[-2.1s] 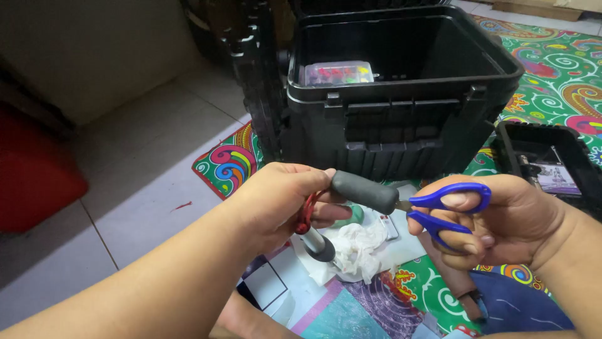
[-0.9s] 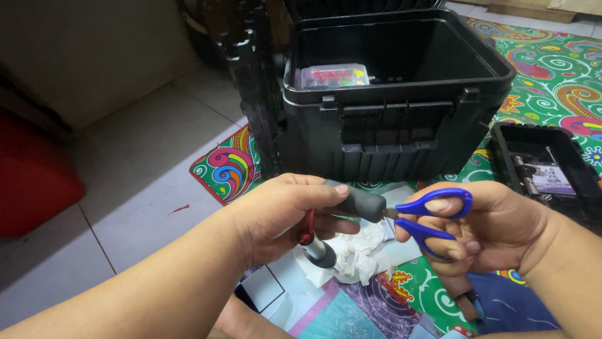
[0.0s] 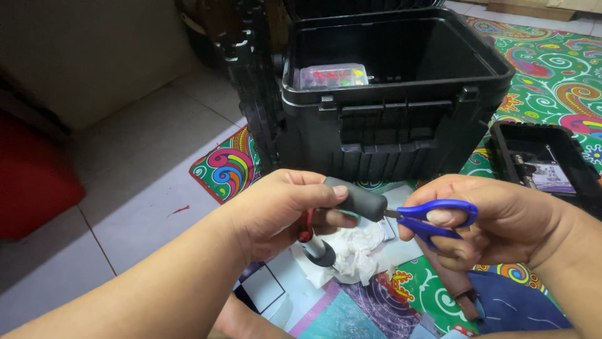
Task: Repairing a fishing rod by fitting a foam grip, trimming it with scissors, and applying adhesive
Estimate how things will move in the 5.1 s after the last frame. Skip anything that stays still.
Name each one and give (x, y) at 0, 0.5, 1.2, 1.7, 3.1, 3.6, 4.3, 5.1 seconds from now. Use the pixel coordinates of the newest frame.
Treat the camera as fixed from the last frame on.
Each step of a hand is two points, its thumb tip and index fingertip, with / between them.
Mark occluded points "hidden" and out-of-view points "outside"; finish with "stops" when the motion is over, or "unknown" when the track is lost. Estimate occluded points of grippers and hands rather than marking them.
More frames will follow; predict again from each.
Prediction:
black foam grip: (357, 200) (352, 197) (340, 190) (337, 190) (356, 184) (373, 183) (406, 154) (433, 145)
metal fish gripper with red cord: (316, 249) (314, 250) (319, 234) (307, 229) (323, 226) (352, 224) (341, 188) (356, 182)
blue-handled scissors: (425, 218) (429, 219) (450, 212) (473, 212) (383, 291) stops
left hand: (337, 193)/(340, 200) (354, 206)/(359, 192) (335, 204)/(346, 185) (331, 202)/(340, 187) (352, 230)/(345, 212) (359, 241)/(366, 221) (347, 199)/(358, 184) (362, 190)/(368, 189)
right hand: (435, 219)/(411, 234) (442, 221)/(411, 236) (470, 211)/(440, 234) (494, 210)/(452, 230) (390, 166)/(382, 163) (395, 158)/(387, 158) (474, 116)/(459, 130) (499, 92)/(485, 113)

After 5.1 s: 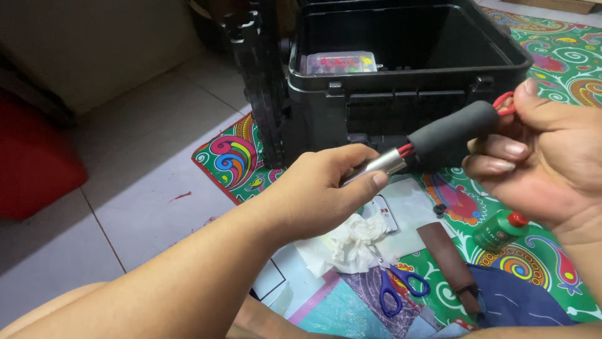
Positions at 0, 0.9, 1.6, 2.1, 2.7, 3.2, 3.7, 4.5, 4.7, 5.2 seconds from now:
black foam grip: (452, 135) (444, 129) (452, 147) (451, 143) (430, 154) (418, 158) (417, 162) (427, 147) (441, 149) (586, 64)
metal fish gripper with red cord: (372, 169) (369, 167) (374, 179) (375, 172) (363, 180) (361, 180) (363, 182) (354, 168) (363, 162) (449, 76)
left hand: (379, 178)/(383, 177) (375, 176)/(380, 179) (387, 186)/(385, 186) (388, 181)/(387, 181) (393, 192)/(389, 168) (386, 189)/(380, 189) (394, 190)/(367, 189) (367, 191)/(361, 178) (372, 187)/(372, 167) (482, 124)/(458, 82)
right hand: (527, 79)/(511, 101) (541, 73)/(522, 85) (554, 67)/(526, 100) (571, 81)/(522, 116) (530, 82)/(493, 119) (505, 88)/(478, 119) (490, 102)/(467, 127) (505, 121)/(492, 111) (499, 146)/(467, 145) outside/(550, 69)

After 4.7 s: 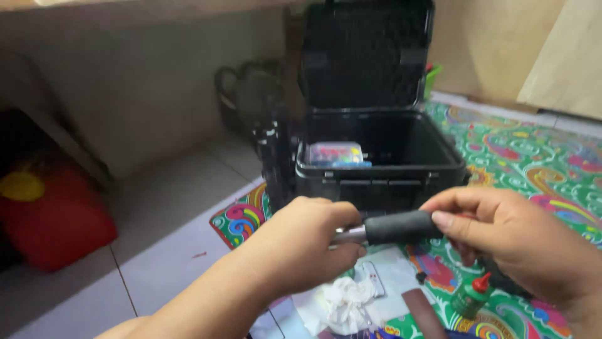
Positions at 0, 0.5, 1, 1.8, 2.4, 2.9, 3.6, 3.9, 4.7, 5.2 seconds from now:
black foam grip: (401, 227) (456, 195) (538, 140) (367, 48) (341, 54) (327, 5) outside outside outside outside
metal fish gripper with red cord: (344, 236) (382, 201) (444, 153) (337, 49) (313, 59) (297, 1) outside outside outside outside
left hand: (351, 256)/(351, 240) (397, 230)/(389, 202) (473, 190)/(431, 181) (339, 57)/(331, 67) (319, 62)/(314, 72) outside/(302, 11) outside outside unknown
right hand: (443, 225)/(423, 222) (504, 218)/(451, 187) (586, 178)/(532, 122) (380, 56)/(371, 57) (354, 60)/(344, 61) (354, 6)/(341, 24) outside outside outside outside

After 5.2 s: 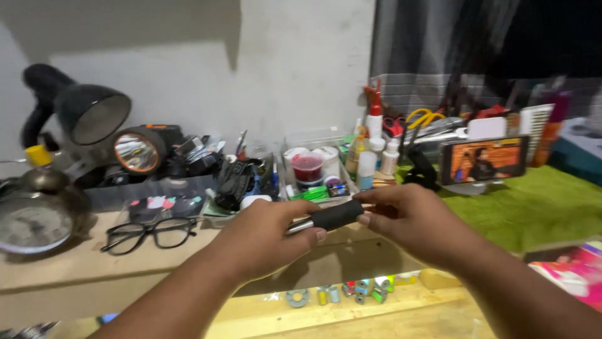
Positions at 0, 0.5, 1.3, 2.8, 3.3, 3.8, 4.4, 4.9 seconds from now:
black foam grip: (337, 216) (338, 215) (341, 220) (330, 233) (330, 232) (344, 241) stops
metal fish gripper with red cord: (297, 227) (299, 223) (304, 221) (288, 235) (289, 235) (308, 244) (314, 245) (318, 245)
small white glue bottle: hidden hidden hidden (410, 200) (405, 218) (388, 211) (385, 213) (395, 218)
small white glue cap: hidden hidden hidden (424, 176) (407, 205) (393, 199) (389, 200) (405, 202)
left hand: (315, 237)/(317, 217) (319, 237)/(316, 219) (321, 234)/(316, 219) (306, 250)/(290, 242) (304, 250)/(291, 240) (317, 257)/(316, 230) (320, 257)/(316, 227) (311, 259)/(316, 228)
right hand: (364, 222)/(355, 206) (388, 159)/(381, 156) (382, 141)/(382, 138) (417, 199)/(437, 160) (399, 232)/(407, 206) (380, 221)/(385, 202) (377, 224)/(379, 208) (392, 220)/(394, 204)

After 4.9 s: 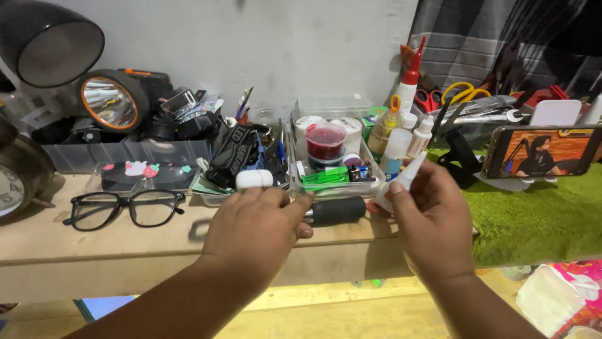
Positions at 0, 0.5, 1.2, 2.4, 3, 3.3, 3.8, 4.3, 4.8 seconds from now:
black foam grip: (339, 211) (346, 212) (346, 212) (346, 212) (346, 212) (336, 211) (318, 210) (319, 211) (325, 218)
metal fish gripper with red cord: (303, 216) (262, 218) (262, 218) (262, 218) (262, 218) (262, 218) (283, 211) (281, 221) (282, 223)
small white glue bottle: (399, 186) (408, 184) (391, 179) (424, 200) (420, 201) (420, 201) (413, 203) (406, 205) (395, 207)
small white glue cap: (414, 166) (424, 165) (384, 162) (357, 205) (367, 203) (370, 203) (375, 202) hidden hidden
left hand: (296, 230)/(303, 195) (315, 225)/(310, 190) (385, 186)/(386, 155) (360, 213)/(361, 194) (382, 203)/(379, 189) (388, 198)/(375, 178) (285, 223)/(285, 195) (283, 235)/(282, 212) (284, 232)/(285, 213)
right hand: (396, 188)/(398, 168) (405, 189)/(408, 166) (381, 195)/(376, 164) (421, 207)/(424, 201) (408, 222)/(416, 208) (407, 223)/(417, 206) (403, 224)/(420, 201) (335, 245)/(341, 214) (306, 248)/(308, 218)

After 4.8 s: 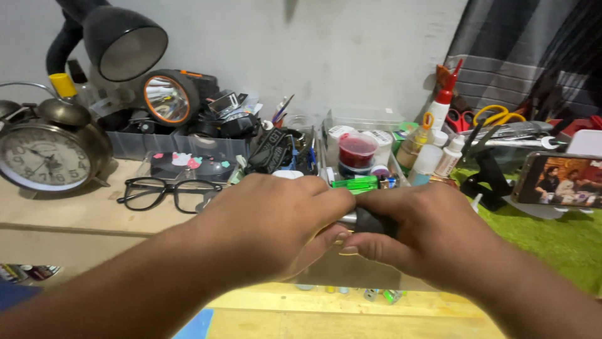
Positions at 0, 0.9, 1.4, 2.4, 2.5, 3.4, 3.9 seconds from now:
black foam grip: (373, 222) (381, 225) (388, 231) (390, 236) (389, 235) (385, 245) (388, 251)
metal fish gripper with red cord: (344, 219) (350, 223) (336, 225) (319, 226) (320, 228) (328, 233) (341, 242)
left hand: (335, 232)/(335, 212) (334, 237)/(333, 215) (324, 237)/(321, 213) (313, 239)/(307, 218) (313, 241)/(307, 223) (318, 245)/(312, 228) (333, 254)/(328, 237)
right hand: (354, 252)/(355, 221) (357, 248)/(345, 240) (368, 259)/(364, 228) (421, 247)/(383, 235) (421, 255)/(374, 235) (419, 269)/(367, 241) (409, 272)/(370, 243)

